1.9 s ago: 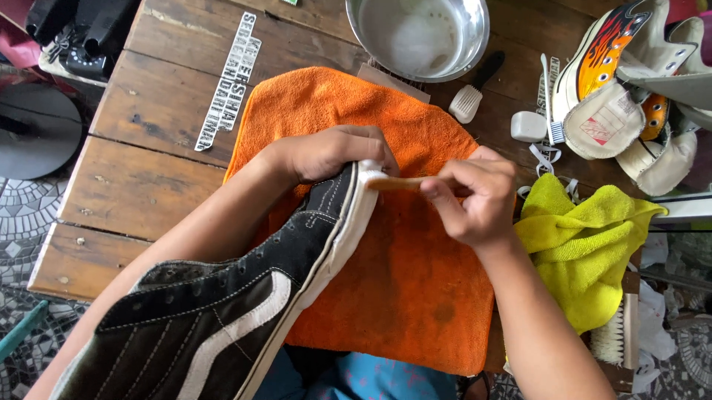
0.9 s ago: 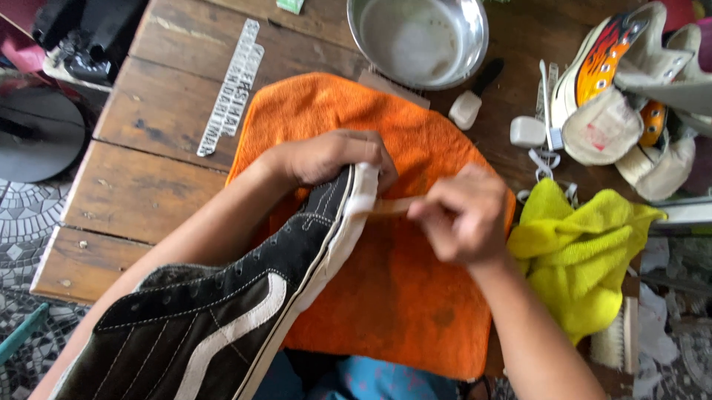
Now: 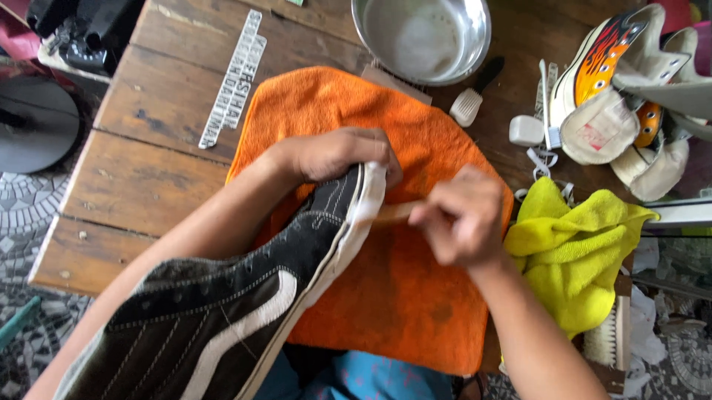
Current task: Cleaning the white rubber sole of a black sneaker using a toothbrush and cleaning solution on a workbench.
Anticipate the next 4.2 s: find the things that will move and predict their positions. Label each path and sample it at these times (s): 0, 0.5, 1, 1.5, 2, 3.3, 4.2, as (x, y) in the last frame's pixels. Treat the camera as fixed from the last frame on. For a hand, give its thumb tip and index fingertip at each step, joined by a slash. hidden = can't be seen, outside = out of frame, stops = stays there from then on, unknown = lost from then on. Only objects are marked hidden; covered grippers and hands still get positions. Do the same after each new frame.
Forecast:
black high-top sneaker: (230, 304) (231, 303) (229, 300) (228, 299) (228, 304) (220, 294) (232, 303)
wooden toothbrush: (398, 212) (406, 201) (412, 197) (389, 233) (361, 275) (394, 213) (401, 227)
left hand: (389, 150)/(393, 164) (391, 149)/(394, 162) (394, 150)/(395, 162) (395, 153)/(397, 167) (391, 150)/(394, 158) (386, 150)/(388, 171) (399, 167)/(401, 180)
right hand: (403, 213)/(435, 226) (408, 209)/(439, 223) (408, 210)/(439, 221) (402, 241)/(432, 236) (377, 268)/(413, 254) (393, 226)/(417, 233) (412, 215)/(433, 228)

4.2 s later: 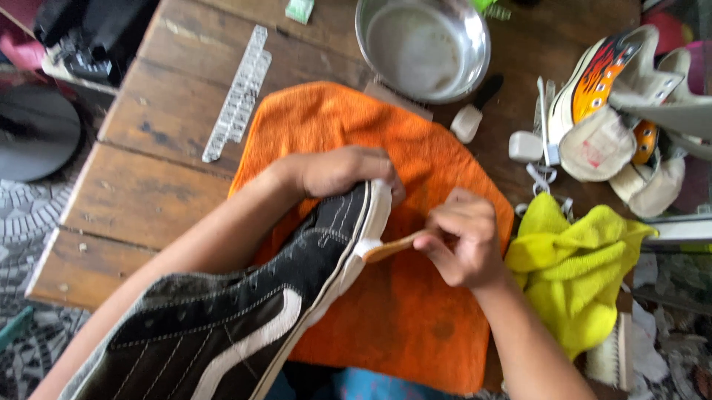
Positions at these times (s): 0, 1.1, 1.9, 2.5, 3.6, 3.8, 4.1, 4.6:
wooden toothbrush: (405, 242) (416, 213) (423, 211) (426, 205) (426, 196) (421, 221) (425, 202) (423, 205)
left hand: (403, 183)/(404, 196) (386, 181)/(392, 188) (392, 190)/(399, 196) (397, 186)/(399, 193) (402, 176)/(398, 190) (399, 179)/(399, 189) (395, 181)/(395, 191) (391, 189)/(394, 196)
right hand: (416, 231)/(436, 244) (425, 206)/(441, 223) (431, 207)/(457, 226) (425, 212)/(454, 230) (426, 206)/(451, 223) (426, 218)/(451, 228) (428, 210)/(452, 226) (427, 208)/(450, 223)

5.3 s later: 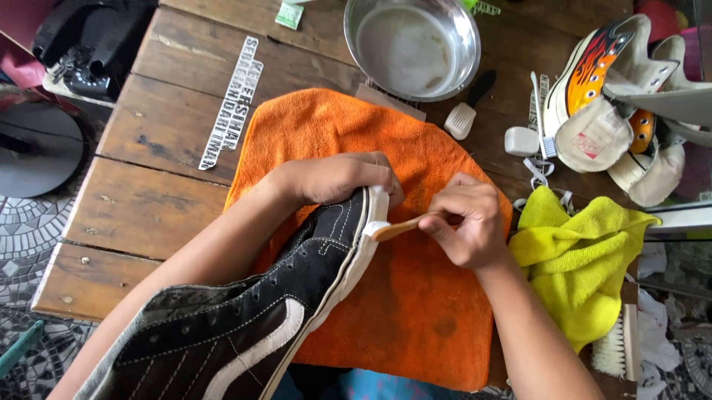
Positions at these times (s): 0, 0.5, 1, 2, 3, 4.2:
black high-top sneaker: (239, 323) (237, 316) stops
wooden toothbrush: (414, 224) (404, 234) (397, 243) (414, 215) stops
left hand: (381, 207)/(391, 196) (388, 184)/(391, 190) (390, 177)/(386, 205) (399, 176)/(399, 186) (385, 193)/(393, 192) (377, 202)/(389, 191)
right hand: (415, 211)/(435, 226) (409, 227)/(433, 236) (406, 239)/(426, 241) (407, 229)/(431, 236) (415, 210)/(435, 227) (416, 208)/(437, 225)

